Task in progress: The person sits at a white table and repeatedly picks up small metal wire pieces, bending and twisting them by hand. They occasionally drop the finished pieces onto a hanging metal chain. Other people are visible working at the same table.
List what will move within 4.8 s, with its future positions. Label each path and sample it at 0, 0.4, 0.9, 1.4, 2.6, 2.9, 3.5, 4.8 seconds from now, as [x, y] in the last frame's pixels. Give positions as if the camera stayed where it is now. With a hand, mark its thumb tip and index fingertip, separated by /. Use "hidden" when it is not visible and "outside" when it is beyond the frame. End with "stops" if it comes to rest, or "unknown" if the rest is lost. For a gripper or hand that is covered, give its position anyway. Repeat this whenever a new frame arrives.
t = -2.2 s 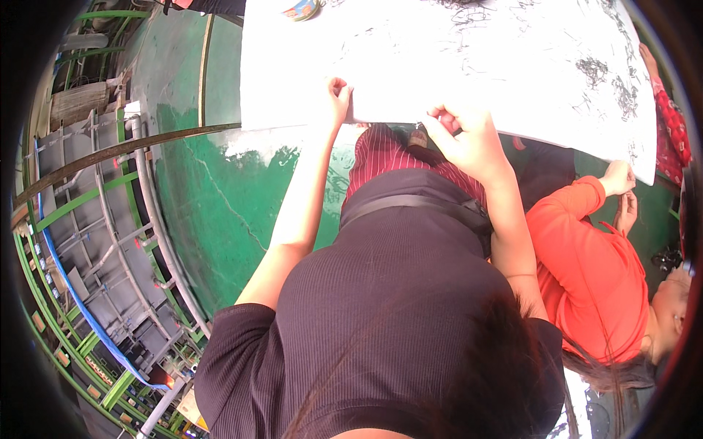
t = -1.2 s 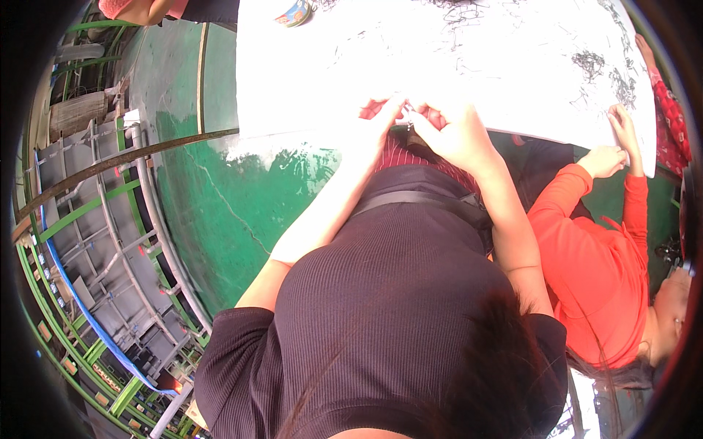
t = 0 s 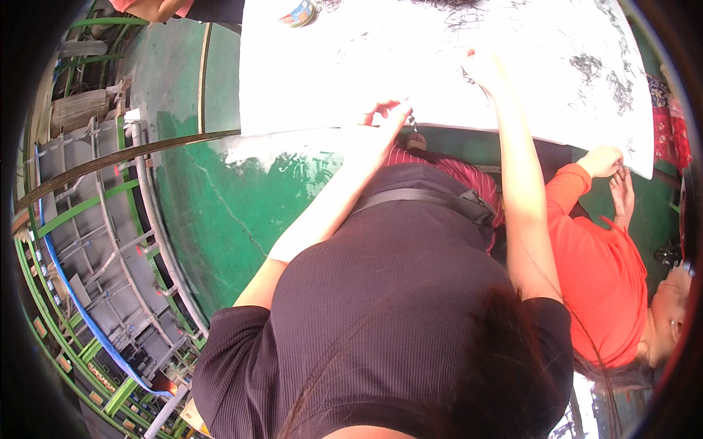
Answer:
chain of linked metal hooks and plates: [412, 121] [416, 116] [424, 116] [429, 125] [406, 121] [400, 123] [403, 118] [412, 122]
left hand: [409, 111]/[402, 101] [410, 107]/[405, 99] [420, 120]/[415, 104] [386, 75]/[385, 66] [394, 117]/[396, 103] [394, 129]/[394, 116] [398, 120]/[398, 110] [372, 55]/[366, 49]
right hand: [464, 54]/[467, 56] [424, 99]/[423, 103] [429, 109]/[428, 107] [437, 113]/[442, 117] [434, 103]/[438, 110] [440, 66]/[445, 70] [418, 90]/[418, 93] [424, 104]/[428, 103]

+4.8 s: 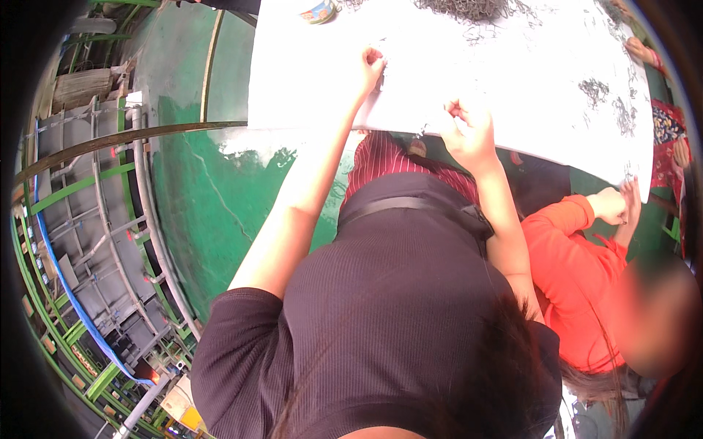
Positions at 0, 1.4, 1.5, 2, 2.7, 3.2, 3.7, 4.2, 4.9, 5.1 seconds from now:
chain of linked metal hooks and plates: [424, 132] [418, 126] [418, 130] [404, 130] [404, 137] [410, 127] [416, 121] [448, 138] [438, 127] [428, 125]
left hand: [385, 59]/[380, 52] [406, 95]/[413, 84] [412, 97]/[421, 86] [403, 119]/[403, 96] [400, 128]/[393, 127] [404, 117]/[396, 115] [403, 111]/[407, 99] [383, 59]/[379, 50] [436, 111]/[428, 101] [428, 111]/[418, 100]
right hand: [438, 114]/[441, 114] [423, 116]/[420, 118] [422, 119]/[420, 120] [456, 78]/[455, 76] unknown

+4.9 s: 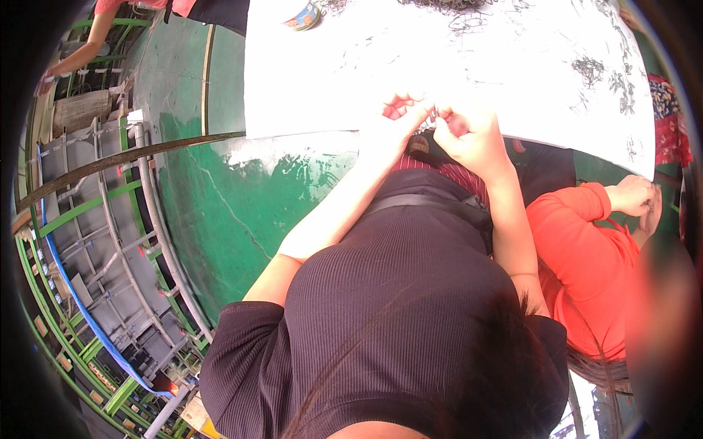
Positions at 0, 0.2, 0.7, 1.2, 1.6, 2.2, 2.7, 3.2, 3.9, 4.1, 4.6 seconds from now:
chain of linked metal hooks and plates: [431, 121] [420, 120] [419, 126] [412, 110] [407, 122] [397, 131] [407, 136] [399, 127] [397, 124] [389, 122] [376, 115]
left hand: [427, 105]/[418, 95] [418, 105]/[407, 96] [415, 130]/[406, 125] [410, 118]/[408, 112] [399, 122]/[398, 117] [383, 98]/[377, 73] [387, 71]/[382, 68] [368, 72]/[367, 74] [395, 112]/[394, 109] [390, 109]/[389, 105] [377, 104]/[376, 100]
right hand: [439, 122]/[439, 119] [437, 116]/[437, 113] [466, 47]/[469, 45] [466, 64]/[465, 66] [419, 109]/[420, 112] [416, 144]/[422, 143] [416, 144]/[422, 145] [406, 132]/[409, 129] [398, 130]/[398, 125] [393, 128]/[394, 126] [402, 108]/[403, 100]

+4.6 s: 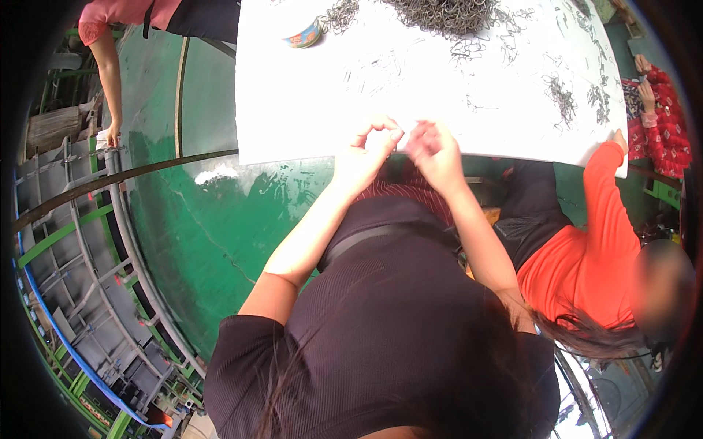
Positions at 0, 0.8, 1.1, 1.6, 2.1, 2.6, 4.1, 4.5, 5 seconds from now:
left hand: [397, 136]/[396, 131] [397, 150]/[397, 148] [396, 151]/[394, 150] [393, 153]/[392, 152] [388, 149]/[386, 144] [399, 155]/[398, 152] [392, 146]/[391, 139] [392, 159]/[393, 152] [388, 149]/[388, 143]
right hand: [413, 136]/[413, 128] [453, 90]/[451, 92] [440, 119]/[442, 120] [439, 108]/[441, 98] [405, 147]/[399, 148] [414, 143]/[408, 144] [433, 142]/[433, 127] [439, 79]/[445, 81] [448, 85]/[451, 83]

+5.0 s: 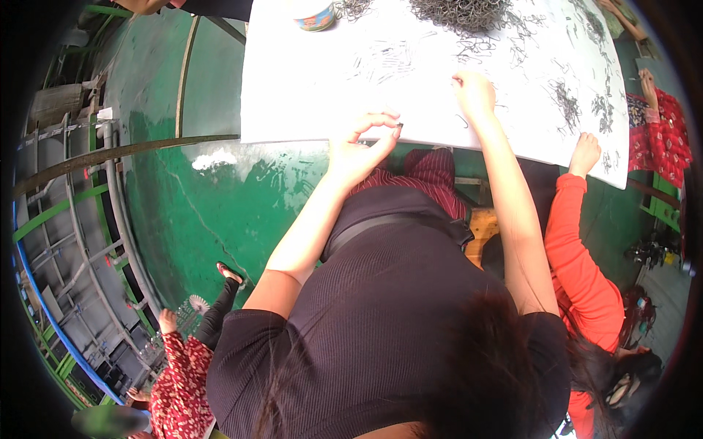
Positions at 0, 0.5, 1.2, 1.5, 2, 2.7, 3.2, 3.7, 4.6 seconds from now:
chain of linked metal hooks and plates: [400, 127] [406, 129] [407, 140] [410, 147] [411, 152] [459, 172] [450, 228] [413, 349] outside
left hand: [394, 133]/[395, 126] [402, 135]/[402, 129] [408, 150]/[411, 135] [375, 103]/[371, 93] [378, 95]/[364, 92] [371, 91]/[360, 76] [436, 298]/[449, 319] outside [454, 203]/[455, 198]
right hand: [455, 80]/[459, 79] [474, 72]/[472, 79] [425, 137]/[421, 132] [434, 154]/[432, 147] [443, 158]/[445, 150] [488, 195]/[487, 188] [463, 262]/[469, 254] [443, 366]/[452, 369] outside

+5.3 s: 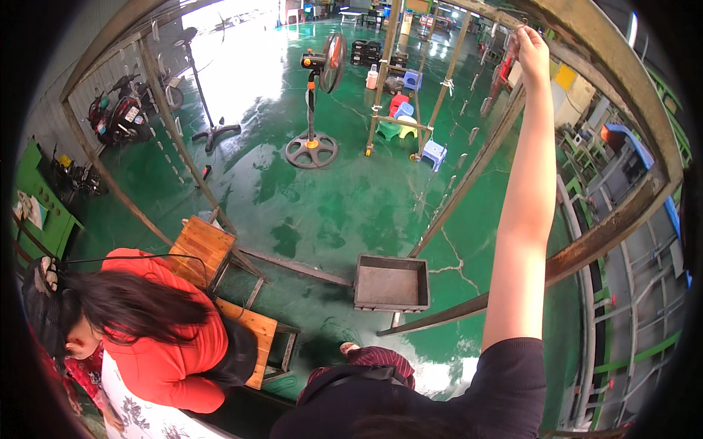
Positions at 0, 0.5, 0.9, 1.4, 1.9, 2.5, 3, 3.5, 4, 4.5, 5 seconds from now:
chain of linked metal hooks and plates: [470, 140] [460, 114] [446, 157] [451, 176] hidden hidden hidden hidden hidden hidden hidden
left hand: [231, 351]/[231, 353] [262, 362]/[262, 363] [307, 394]/[309, 396] [315, 401]/[320, 404] [340, 418]/[338, 420] [375, 425]/[371, 425] outside outside outside outside outside
right hand: [518, 27]/[512, 26] [504, 16]/[502, 22] [525, 29]/[521, 28] [398, 300]/[400, 305] [361, 315]/[366, 316] [296, 356]/[297, 356] outside outside outside outside outside

